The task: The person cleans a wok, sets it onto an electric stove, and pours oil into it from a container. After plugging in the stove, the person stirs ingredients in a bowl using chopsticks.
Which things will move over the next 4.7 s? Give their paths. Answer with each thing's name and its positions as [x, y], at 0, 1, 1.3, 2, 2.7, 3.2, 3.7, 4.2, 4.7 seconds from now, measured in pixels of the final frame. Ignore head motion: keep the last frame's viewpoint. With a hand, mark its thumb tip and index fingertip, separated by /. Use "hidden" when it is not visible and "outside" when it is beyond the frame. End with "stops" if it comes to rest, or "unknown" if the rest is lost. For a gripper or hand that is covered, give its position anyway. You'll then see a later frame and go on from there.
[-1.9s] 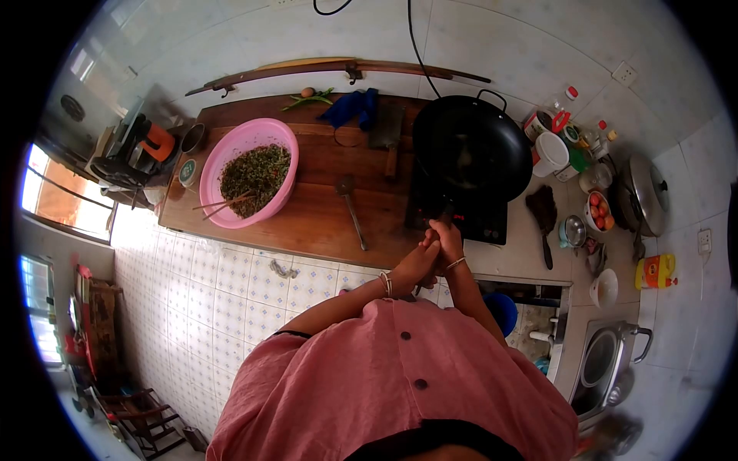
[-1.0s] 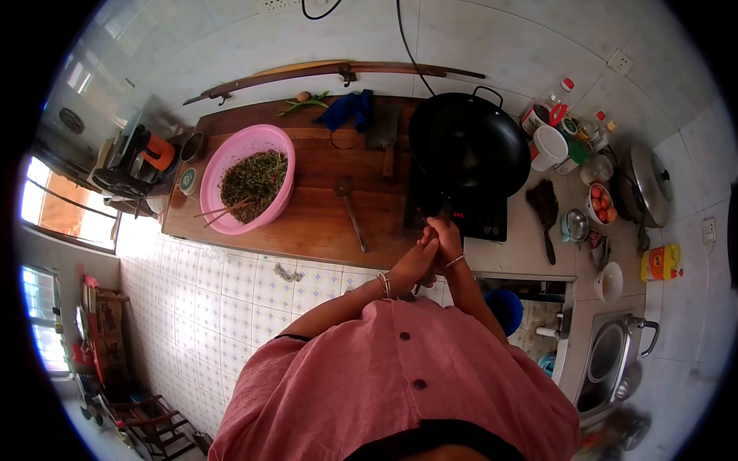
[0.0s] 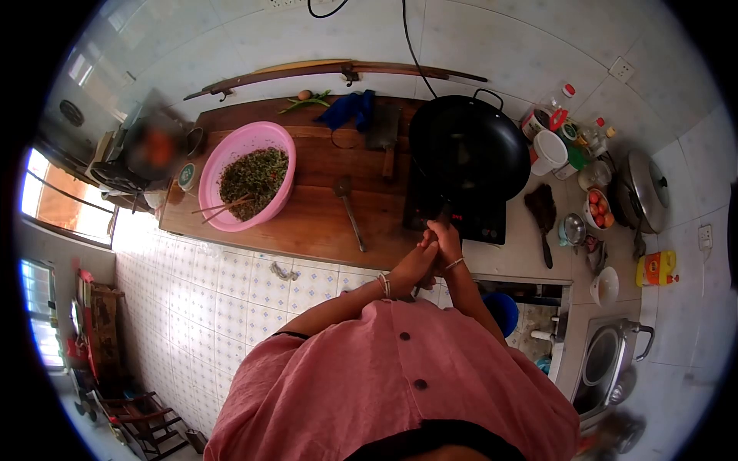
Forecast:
black wok with wooden handle: [470, 151] [448, 162] [447, 162] [451, 162] [474, 151] stops

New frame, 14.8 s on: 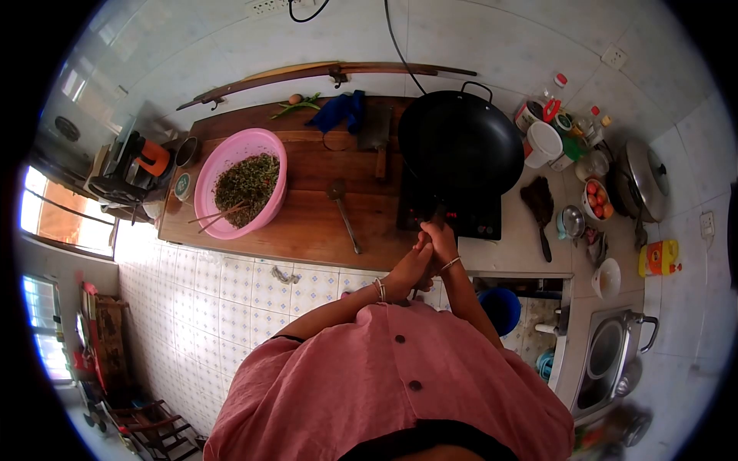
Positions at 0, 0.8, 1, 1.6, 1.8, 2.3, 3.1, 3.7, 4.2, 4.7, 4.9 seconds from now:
left hand: [429, 244]/[433, 260] [430, 243]/[434, 258] [430, 244]/[434, 259] [428, 241]/[431, 258] [428, 242]/[432, 259] [428, 242]/[432, 259] [429, 242]/[430, 261] [430, 242]/[434, 260] [430, 244]/[434, 261] [352, 137]/[354, 145] [292, 42]/[302, 45]
right hand: [425, 221]/[424, 225] [425, 221]/[425, 225] [425, 221]/[425, 225] [424, 222]/[424, 225] [426, 219]/[424, 224] [443, 219]/[434, 221] [487, 223]/[494, 224] [431, 222]/[425, 224] [426, 218]/[426, 221] [429, 217]/[431, 219] [429, 218]/[432, 219]

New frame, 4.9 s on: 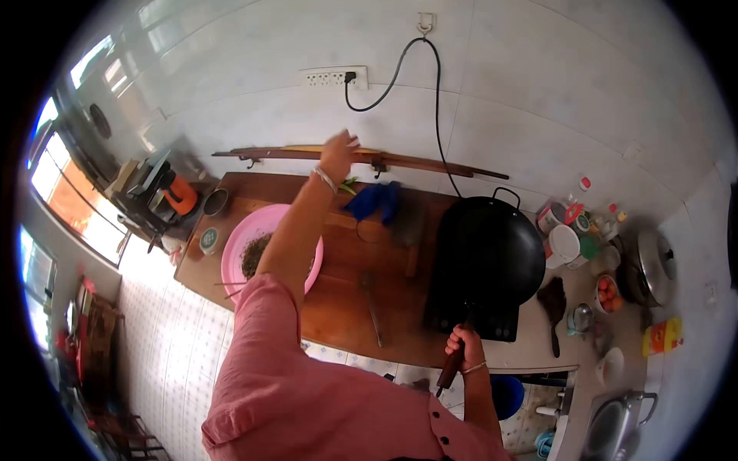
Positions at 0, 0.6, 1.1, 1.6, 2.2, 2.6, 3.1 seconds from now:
black wok with wooden handle: [489, 254] [488, 253] [487, 259] [484, 262] [371, 267] [276, 264] [239, 255]
black power plug with cord: [349, 76] [334, 121] [377, 146] [377, 146] [377, 146] hidden hidden
left hand: [345, 132]/[354, 136] [357, 136]/[361, 136] [449, 370]/[446, 367] [457, 370]/[445, 362] [355, 388]/[352, 383] [288, 383]/[287, 379] [269, 374]/[270, 374]
right hand: [457, 329]/[459, 329] [457, 329]/[458, 330] [458, 324]/[453, 326] [449, 332]/[453, 331] [349, 338]/[354, 338] [273, 337]/[278, 336] [251, 332]/[257, 333]

